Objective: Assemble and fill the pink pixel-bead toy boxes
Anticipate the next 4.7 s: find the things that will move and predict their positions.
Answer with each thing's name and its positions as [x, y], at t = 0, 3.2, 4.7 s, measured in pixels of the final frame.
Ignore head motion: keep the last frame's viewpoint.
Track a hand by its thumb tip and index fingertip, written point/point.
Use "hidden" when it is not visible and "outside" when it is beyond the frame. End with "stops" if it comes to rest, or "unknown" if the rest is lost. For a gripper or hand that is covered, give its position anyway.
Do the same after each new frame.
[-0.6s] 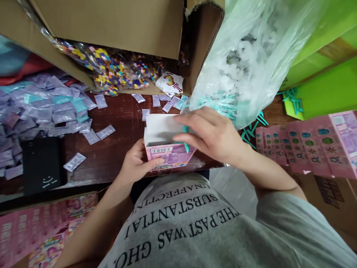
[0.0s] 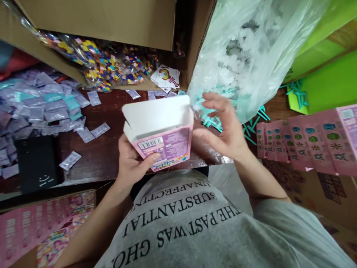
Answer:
pink toy box: hidden [95, 133] [170, 142]
left hand: [161, 153]/[140, 131] [56, 140]/[39, 122] [158, 126]/[153, 127]
right hand: [189, 135]/[190, 113] [113, 122]/[100, 108] [176, 123]/[178, 123]

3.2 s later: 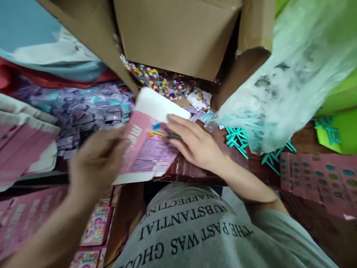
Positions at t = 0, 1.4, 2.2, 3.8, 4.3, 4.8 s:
pink toy box: [151, 138] [203, 156] [179, 161] hidden hidden [194, 154]
bag of colorful beads: hidden hidden [174, 88] [219, 110] [216, 116] [211, 125]
white pattern card: hidden hidden hidden [229, 116] [255, 97] [211, 132]
left hand: [128, 139]/[121, 124] [195, 140]/[189, 139] [167, 148]/[172, 143] unknown
right hand: [164, 132]/[159, 119] [211, 140]/[211, 140] [178, 86]/[181, 91] [227, 113]/[226, 106] [250, 100]/[255, 86] [225, 126]/[219, 113]

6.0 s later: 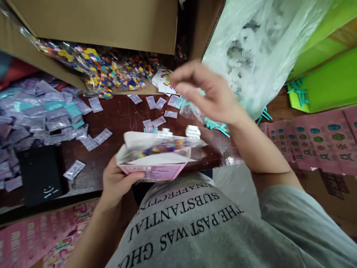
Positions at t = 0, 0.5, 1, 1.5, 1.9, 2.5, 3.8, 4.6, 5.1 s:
pink toy box: [156, 162] [159, 158] [162, 153] [166, 149] [167, 146] [168, 141] [169, 145] [180, 158] [178, 161]
white pattern card: [162, 158] [165, 147] [169, 136] [172, 125] hidden hidden hidden hidden hidden
clear plastic pegboard: [187, 134] [186, 125] [185, 116] [184, 106] hidden hidden hidden hidden hidden
teal plastic tool: hidden hidden [220, 132] [278, 85] [149, 121] [174, 121] [160, 151] hidden hidden
small purple sachet: [171, 114] [198, 119] [224, 124] [249, 129] [172, 146] [179, 129] [190, 135] hidden hidden
right hand: [171, 98]/[163, 96] [180, 126]/[176, 126] [224, 139]/[225, 139] [255, 119]/[239, 129] [170, 138]/[166, 126] [168, 138]/[170, 114] [194, 161]/[185, 140] [194, 147]/[193, 136] [183, 148]/[186, 143]

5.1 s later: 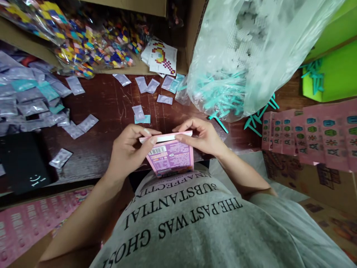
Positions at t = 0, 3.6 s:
pink toy box: [169, 155] outside
stack of pink toy boxes: [311, 136] [274, 121]
left hand: [158, 141]/[151, 140] outside
right hand: [175, 141]/[178, 135] [279, 154]/[274, 147]

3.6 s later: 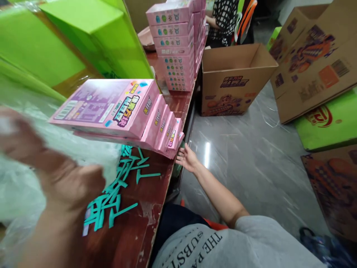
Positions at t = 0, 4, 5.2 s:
stack of pink toy boxes: [162, 132] [142, 131] [142, 131]
left hand: [120, 161]/[97, 111] outside outside
right hand: [186, 143]/[177, 146] outside outside

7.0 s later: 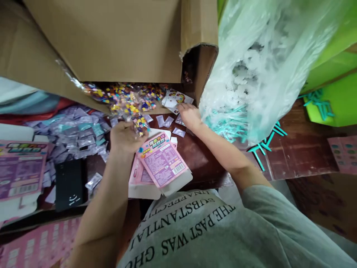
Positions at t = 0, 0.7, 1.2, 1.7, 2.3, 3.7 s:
bag of colorful beads: [131, 112] [127, 103] [132, 109] [164, 107] hidden [193, 149]
white pattern card: [180, 101] [168, 105] [179, 115] [182, 123] [223, 97] [195, 158]
white pattern card: hidden hidden hidden [183, 136] [180, 117] [180, 117]
clear plastic pegboard: hidden hidden hidden hidden [230, 80] [178, 143]
left hand: [132, 112]/[137, 124] [151, 118]/[137, 106] [140, 118]/[132, 120] [190, 122]/[180, 113] [156, 176]/[174, 157] [178, 179]/[155, 153]
right hand: [181, 109]/[177, 108] [173, 105]/[176, 104] [182, 105]/[183, 107] [181, 124]/[188, 111] [225, 95]/[230, 89] [192, 160]/[195, 148]

